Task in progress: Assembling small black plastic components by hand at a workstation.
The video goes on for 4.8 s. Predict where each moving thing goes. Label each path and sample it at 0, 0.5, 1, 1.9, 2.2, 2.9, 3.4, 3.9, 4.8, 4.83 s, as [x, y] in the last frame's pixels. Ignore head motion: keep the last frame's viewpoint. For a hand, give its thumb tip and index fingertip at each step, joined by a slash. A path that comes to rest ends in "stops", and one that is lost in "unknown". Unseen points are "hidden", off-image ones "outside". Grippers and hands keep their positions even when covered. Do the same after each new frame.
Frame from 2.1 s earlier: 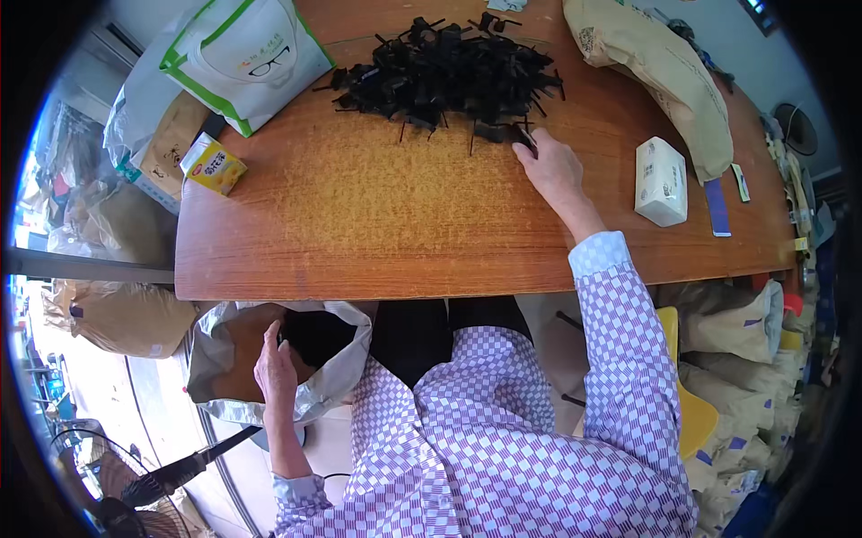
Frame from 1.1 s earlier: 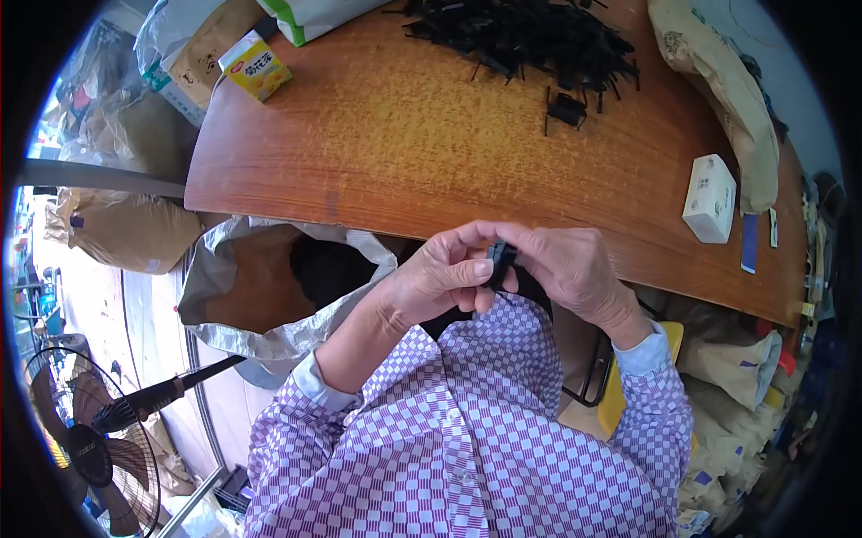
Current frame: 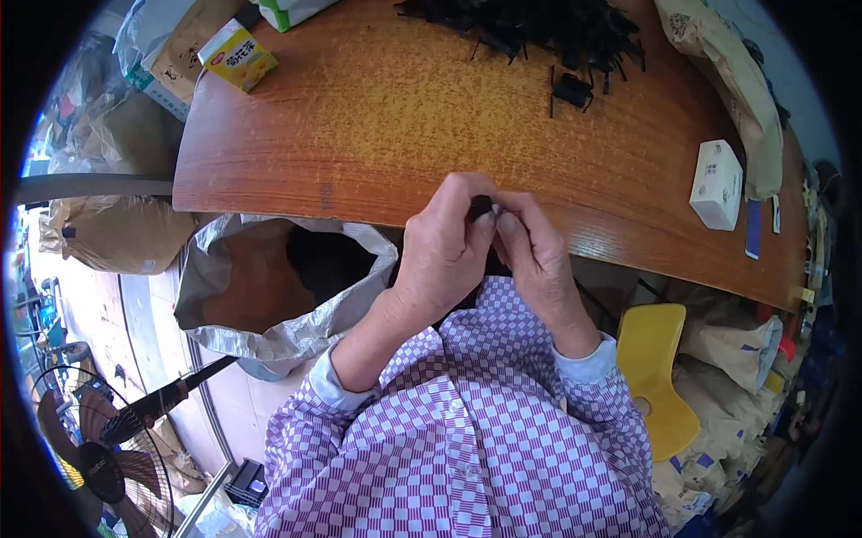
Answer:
small black plastic part: [480, 208] [544, 232] [545, 242] [489, 226] [496, 217] [495, 216] hidden hidden hidden hidden
small black plastic part: [572, 90] [572, 90] [572, 90] [572, 90] [572, 90] [572, 90] [579, 95] [534, 201] [538, 217] [537, 217]
small metal blade: [496, 210] [588, 208] [574, 221] [494, 222] [507, 227] [499, 215] hidden hidden [536, 222] [536, 223]
left hand: [484, 215]/[483, 189] [534, 222]/[547, 188] [545, 258]/[560, 212] [483, 236]/[498, 197] [493, 239]/[495, 189] [487, 229]/[503, 191] [319, 265]/[314, 233] [514, 208]/[528, 179] [533, 239]/[537, 198] [532, 239]/[536, 198]
right hand: [499, 219]/[491, 205] [577, 225]/[558, 209] [563, 234]/[550, 215] [501, 228]/[484, 205] [519, 231]/[489, 207] [504, 218]/[485, 199] [555, 109]/[574, 112] [545, 238]/[545, 226] [546, 228]/[530, 203] [544, 228]/[529, 203]

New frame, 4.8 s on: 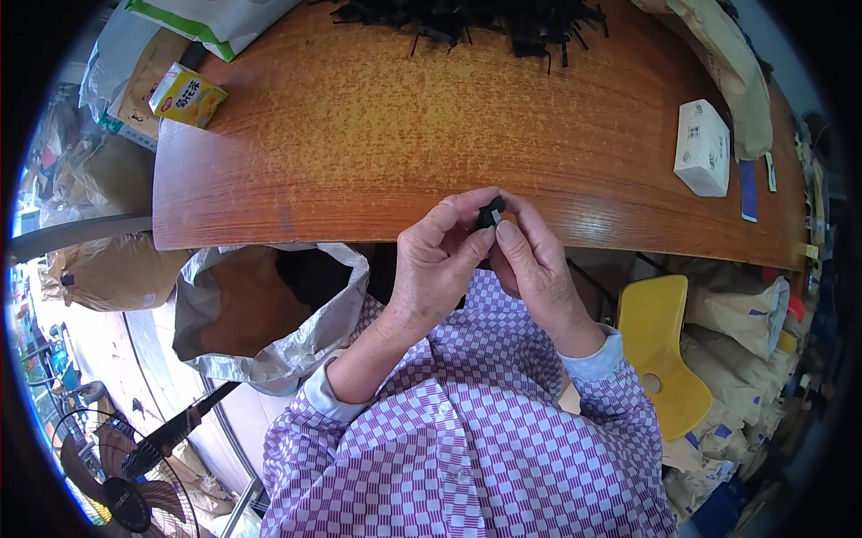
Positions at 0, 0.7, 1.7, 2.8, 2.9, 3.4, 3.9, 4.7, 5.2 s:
small black plastic part: [490, 213] [492, 211] [502, 227] [478, 223] [477, 220] [475, 216] [492, 285] [519, 342] [500, 351]
small metal blade: [496, 217] [498, 221] [546, 207] [490, 231] [488, 227] hidden hidden hidden hidden
left hand: [493, 234]/[491, 191] [481, 232]/[495, 199] [474, 226]/[485, 189] [479, 245]/[484, 206] [481, 242]/[482, 208] [471, 232]/[468, 204] [474, 296]/[485, 249] [504, 341]/[503, 322] [491, 341]/[488, 327]
right hand: [503, 222]/[488, 196] [506, 218]/[485, 190] [541, 226]/[518, 208] [500, 236]/[489, 236] [497, 234]/[486, 232] [484, 232]/[474, 212] [477, 290]/[483, 280] [524, 333]/[515, 324] [507, 338]/[492, 324]

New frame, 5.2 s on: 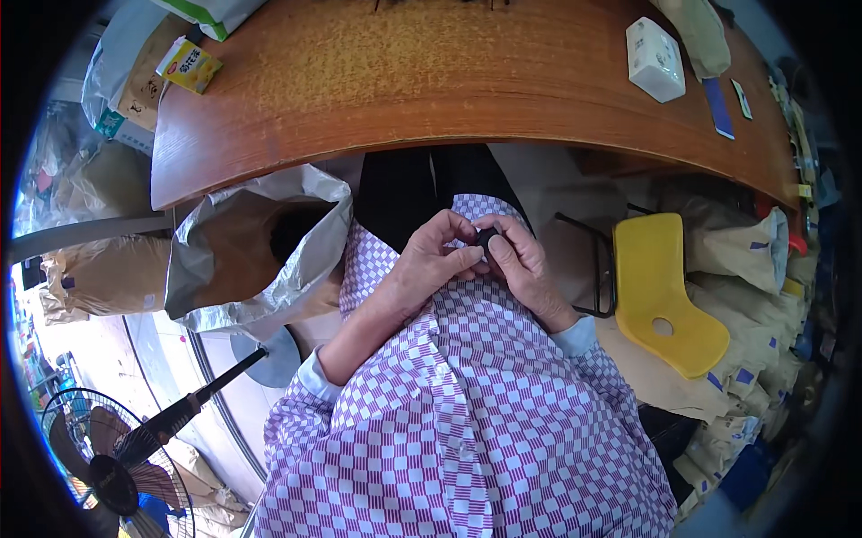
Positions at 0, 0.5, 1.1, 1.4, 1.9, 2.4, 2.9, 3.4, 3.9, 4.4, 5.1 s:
small black plastic part: [485, 242] [453, 214] [450, 212] [452, 214] [352, 212] hidden hidden hidden hidden hidden hidden
small black plastic part: hidden hidden hidden hidden hidden hidden hidden hidden [444, 79] [456, 125] [441, 133]
small metal blade: hidden hidden [459, 214] [463, 212] hidden hidden hidden hidden hidden [472, 111] [456, 133]
left hand: [477, 247]/[473, 235] [454, 227]/[450, 205] [452, 220]/[455, 192] [453, 219]/[460, 191] [354, 220]/[353, 196] [274, 251]/[268, 231] [353, 67]/[358, 48] [383, 33]/[392, 13] [440, 94]/[447, 75] [456, 161]/[457, 108] [449, 152]/[446, 120]
right hand: [492, 238]/[475, 228] [477, 212]/[461, 200] [462, 214]/[454, 203] [465, 215]/[457, 203] [452, 202]/[430, 178] [670, 66]/[736, 58] [500, 71]/[495, 70] [497, 73]/[494, 69] [470, 63]/[466, 69] [460, 119]/[467, 116] [464, 135]/[457, 145]

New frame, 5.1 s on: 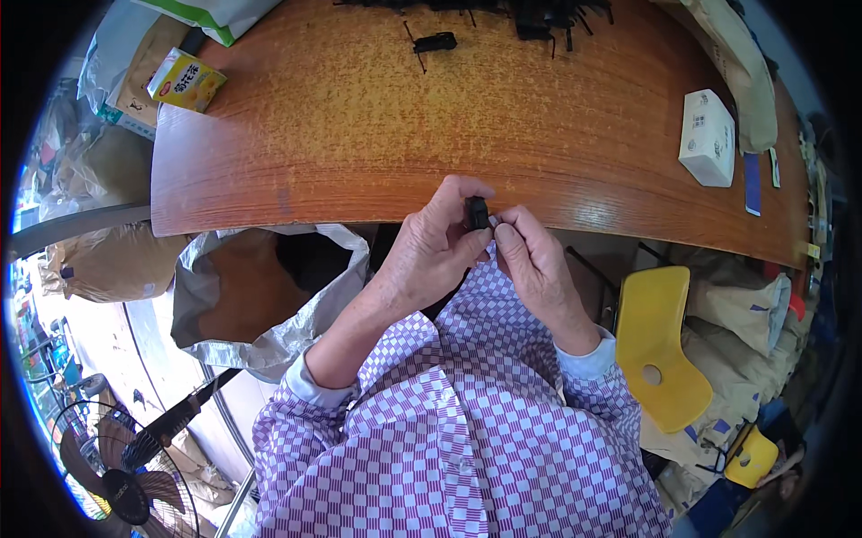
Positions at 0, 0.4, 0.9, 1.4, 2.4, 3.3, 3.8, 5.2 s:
small black plastic part: [477, 214] [486, 208] [483, 206] [528, 242] [479, 217] hidden hidden hidden
small black plastic part: [434, 43] [434, 43] [434, 43] [434, 43] [434, 43] [435, 58] [492, 272] [549, 243]
left hand: [482, 234]/[483, 196] [480, 219]/[482, 193] [491, 210]/[489, 190] [523, 235]/[546, 213] [476, 237]/[484, 195] [314, 265]/[306, 232] [454, 258]/[495, 245] [539, 264]/[544, 231]
right hand: [502, 228]/[492, 233] [497, 214]/[488, 217] [527, 222]/[512, 204] [551, 227]/[532, 221] [490, 226]/[473, 209] [451, 70]/[453, 52] [506, 281]/[492, 243] [561, 257]/[554, 245]

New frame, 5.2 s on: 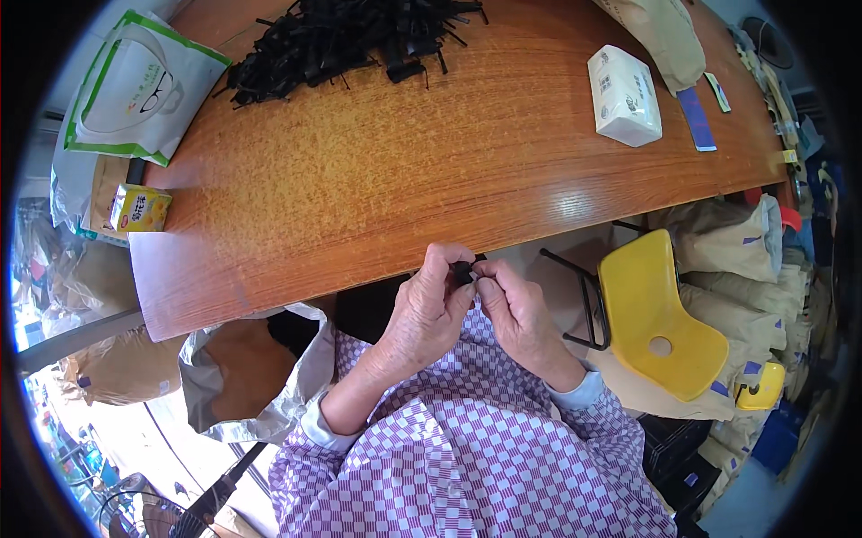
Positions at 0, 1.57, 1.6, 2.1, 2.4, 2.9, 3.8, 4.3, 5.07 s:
small black plastic part: [462, 273] [437, 286] [439, 287] [443, 258] [445, 264] [391, 287] hidden hidden hidden
pile of black plastic parts: [350, 40] [350, 40] [350, 40] [350, 40] [350, 40] [350, 40] [350, 40] [353, 35] [370, 60]
small metal blade: hidden hidden hidden [457, 263] [455, 269] [399, 283] hidden hidden hidden
left hand: [469, 291]/[461, 261] [449, 306]/[450, 262] [448, 302]/[451, 262] [439, 277]/[442, 238] [445, 278]/[446, 241] [391, 294]/[390, 265] [273, 327]/[261, 308] [246, 60]/[238, 52] [261, 63]/[259, 55]
right hand: [480, 282]/[474, 271] [444, 291]/[448, 271] [445, 288]/[449, 268] [468, 263]/[444, 243] [462, 270]/[443, 244] [405, 281]/[385, 267] [532, 148]/[532, 138] [526, 127]/[526, 118] outside

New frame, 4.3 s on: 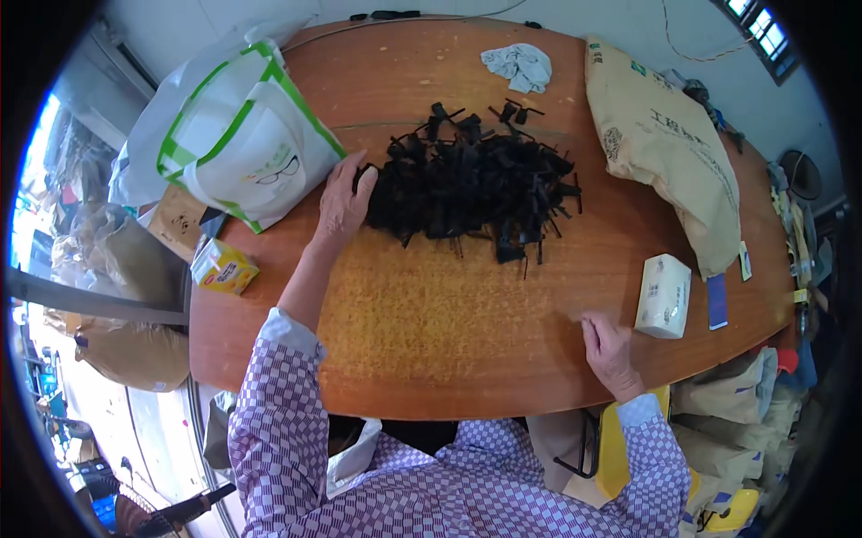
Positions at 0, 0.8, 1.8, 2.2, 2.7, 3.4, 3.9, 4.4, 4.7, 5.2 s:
small black plastic part: [520, 114] [520, 114] [520, 114] [439, 117] [453, 190] [458, 446] [450, 463] [451, 462] [452, 461] [437, 475]
pile of black plastic parts: [469, 184] [471, 204] [470, 258] [459, 264] stops
small metal blade: hidden hidden hidden hidden hidden [461, 463] [454, 477] [453, 473] [452, 463] [480, 475]
left hand: [371, 172]/[362, 154] [389, 189]/[383, 170] [379, 253]/[376, 243] [403, 273]/[391, 243] [387, 274]/[352, 235] [456, 470]/[456, 442] [452, 481]/[451, 463] [447, 476]/[451, 463] [445, 474]/[450, 464] [435, 486]/[434, 459]
right hand: [585, 323]/[587, 317] [494, 122]/[498, 120] [462, 132]/[473, 126] [432, 124]/[448, 118] [451, 212]/[466, 225] [465, 466]/[454, 448] [458, 483]/[447, 464] [457, 482]/[447, 462] [454, 470]/[446, 451] [468, 486]/[463, 475]

